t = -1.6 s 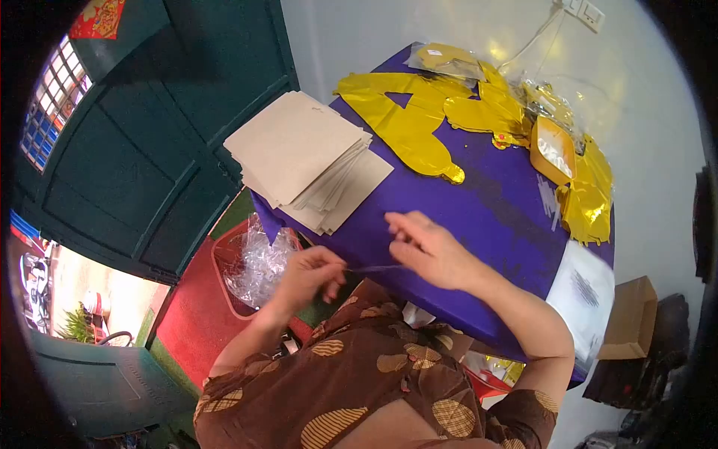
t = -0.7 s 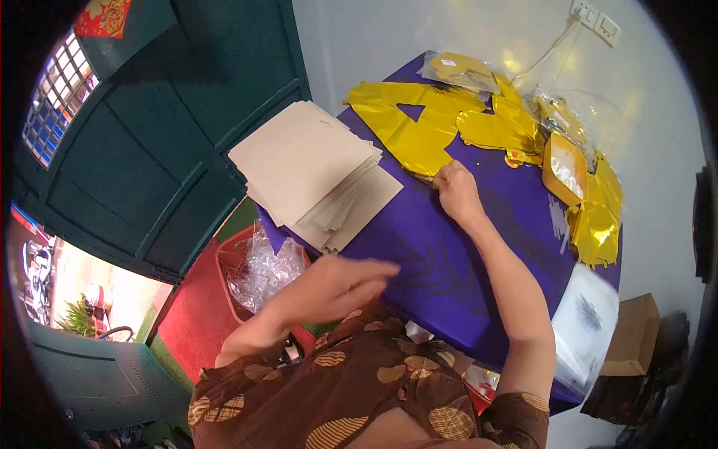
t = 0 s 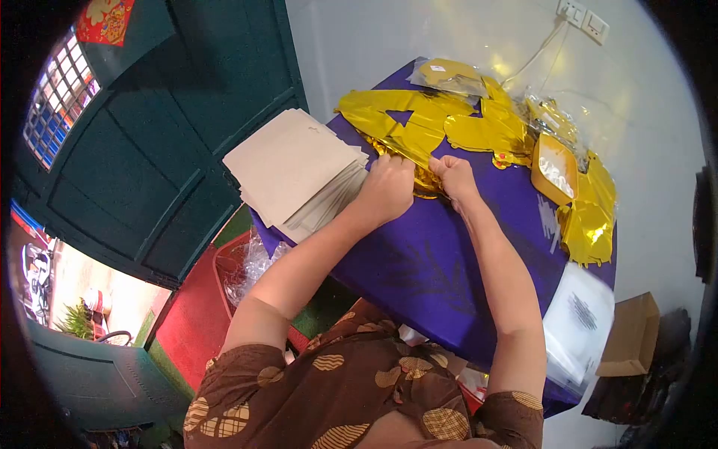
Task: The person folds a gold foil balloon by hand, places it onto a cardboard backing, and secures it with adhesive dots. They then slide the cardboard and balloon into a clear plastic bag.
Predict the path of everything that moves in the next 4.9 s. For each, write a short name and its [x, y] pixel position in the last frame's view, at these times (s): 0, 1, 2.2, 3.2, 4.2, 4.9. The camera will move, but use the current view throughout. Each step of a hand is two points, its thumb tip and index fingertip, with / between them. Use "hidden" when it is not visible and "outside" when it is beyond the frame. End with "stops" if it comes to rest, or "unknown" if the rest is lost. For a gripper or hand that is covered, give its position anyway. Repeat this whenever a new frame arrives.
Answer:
gold foil letter A balloon: [413, 132] [441, 90] [458, 239] [469, 237] stops
left hand: [404, 182]/[405, 176] [405, 122]/[395, 110] [478, 173]/[474, 171] [455, 129]/[451, 124] [489, 124]/[482, 129] [470, 135]/[467, 130]
right hand: [428, 162]/[436, 175] [513, 69]/[509, 64] [475, 282]/[482, 249] [487, 274]/[494, 270] [495, 146]/[502, 144] [492, 145]/[499, 156]

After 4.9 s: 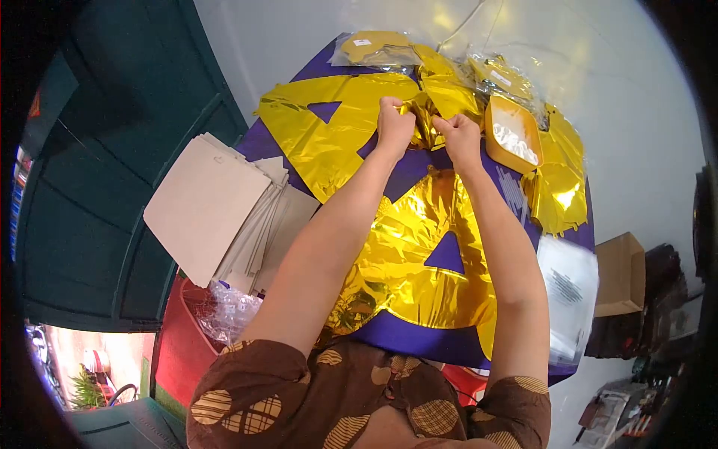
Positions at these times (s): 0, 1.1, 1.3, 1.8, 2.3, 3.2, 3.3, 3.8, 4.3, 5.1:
gold foil letter balloon: [432, 109] [431, 113] [431, 113] [433, 114] [433, 115] [427, 110] [428, 111] [434, 119] [456, 108] [461, 112]
left hand: [407, 113]/[402, 108] [416, 122]/[408, 124] [410, 115]/[406, 112] [416, 110]/[411, 121] [414, 105]/[409, 123] [416, 117]/[412, 118] [418, 114]/[412, 120] [409, 105]/[404, 122] [424, 95]/[420, 88] [454, 105]/[452, 87]
right hand: [434, 120]/[445, 132] [437, 117]/[443, 125] [436, 120]/[442, 121] [433, 114]/[436, 121] [436, 116]/[433, 120] [421, 137]/[428, 127] [424, 132]/[431, 127] [448, 116]/[456, 127] [472, 96]/[476, 94] [472, 144]/[467, 137]

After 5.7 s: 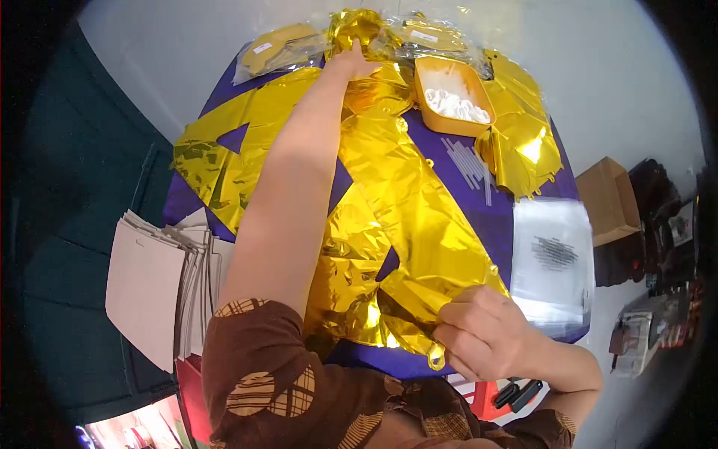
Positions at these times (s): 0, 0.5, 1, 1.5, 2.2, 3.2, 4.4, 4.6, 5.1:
gold foil letter balloon: [409, 208] [410, 231] [413, 317] [392, 327] [396, 308] [397, 301] [390, 298] [390, 302] [390, 295]
left hand: [380, 67]/[354, 42] [394, 47]/[373, 64] [330, 324]/[356, 372] [338, 399]/[345, 372] [331, 380]/[342, 353] [322, 357]/[331, 330] [311, 356]/[319, 330] stops
right hand: [446, 345]/[443, 329] [467, 307]/[469, 303] [405, 424]/[411, 421] [352, 432]/[347, 426] [467, 308]/[474, 281] [517, 314]/[514, 289] [500, 322]/[496, 304] [493, 313]/[488, 294] [477, 198]/[467, 185]

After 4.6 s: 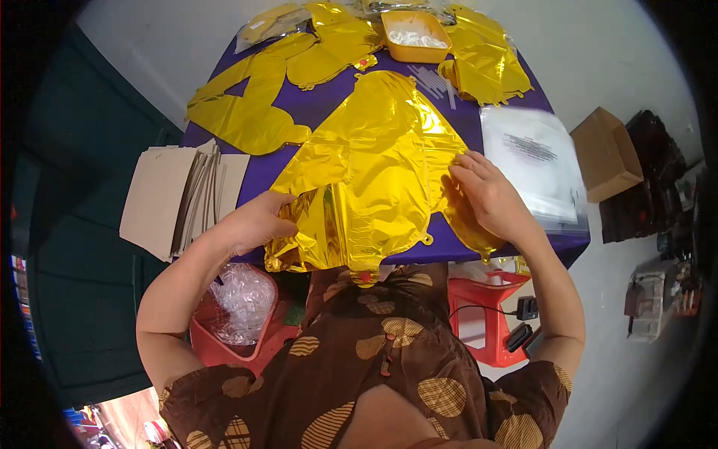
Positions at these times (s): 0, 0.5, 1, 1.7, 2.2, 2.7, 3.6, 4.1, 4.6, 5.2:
gold foil letter balloon: [486, 59] [486, 59] [486, 59] [486, 59] [486, 59] [493, 53] outside [494, 20] outside [217, 46]
gold foil letter balloon: hidden hidden hidden hidden hidden hidden hidden hidden [633, 38] outside
left hand: [295, 233]/[306, 219] [294, 233]/[306, 218] [296, 236]/[310, 220] [288, 224]/[288, 210] [353, 153]/[344, 138] [469, 90]/[468, 81] outside unknown
right hand: [468, 190]/[458, 169] [440, 102]/[430, 94] [446, 100]/[437, 92] [394, 223]/[389, 177] [433, 171]/[432, 158] [503, 99]/[504, 94] [567, 27]/[575, 16] outside [628, 47]/[629, 48] [563, 9]/[566, 3]

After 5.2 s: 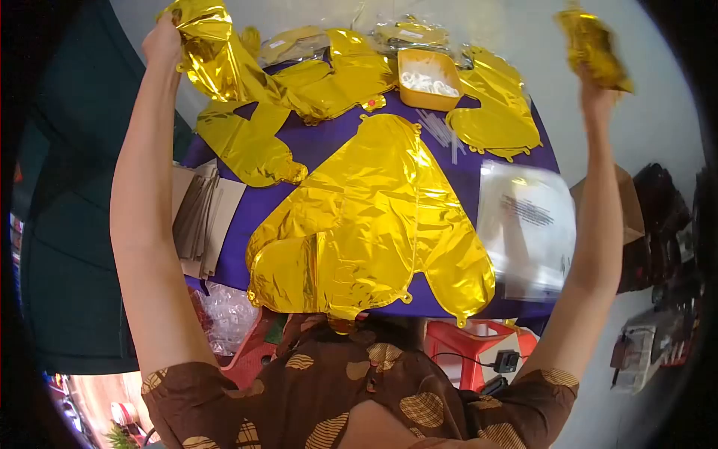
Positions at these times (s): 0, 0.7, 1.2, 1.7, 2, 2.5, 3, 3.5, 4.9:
gold foil letter balloon: [230, 65] [250, 67] [325, 53] [340, 151] [352, 214] [373, 193] [342, 192] [343, 200] [366, 223]
gold foil letter balloon: [595, 51] [476, 153] stops
left hand: [173, 13]/[179, 18] outside unknown
right hand: [584, 64]/[588, 57] [538, 133]/[536, 127] [403, 140]/[302, 129] [475, 75]/[432, 71] [415, 120]/[407, 111] [423, 106]/[409, 103] [414, 163]/[415, 170] [379, 166]/[382, 165] [471, 240]/[466, 226]

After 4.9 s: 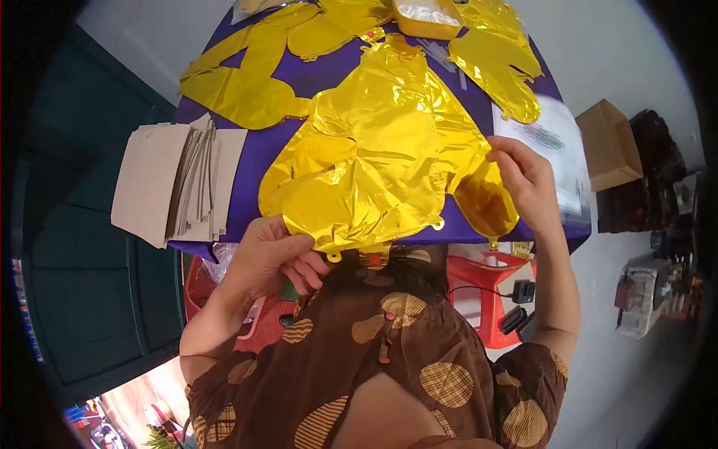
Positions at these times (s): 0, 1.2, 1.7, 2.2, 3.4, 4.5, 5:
gold foil letter balloon: [381, 152] [377, 154] [374, 155] [375, 152] [375, 152] [363, 155] [358, 153]
left hand: [309, 237]/[318, 239] [304, 234]/[310, 239] [328, 269]/[327, 229] [352, 254]/[382, 222] [272, 239]/[261, 207] [285, 238]/[288, 246] [276, 244]/[267, 265]
right hand: [499, 156]/[491, 144] [498, 201]/[492, 187] [489, 209]/[484, 193] [483, 212]/[480, 198] [421, 201]/[419, 147] [370, 210]/[367, 148] unknown

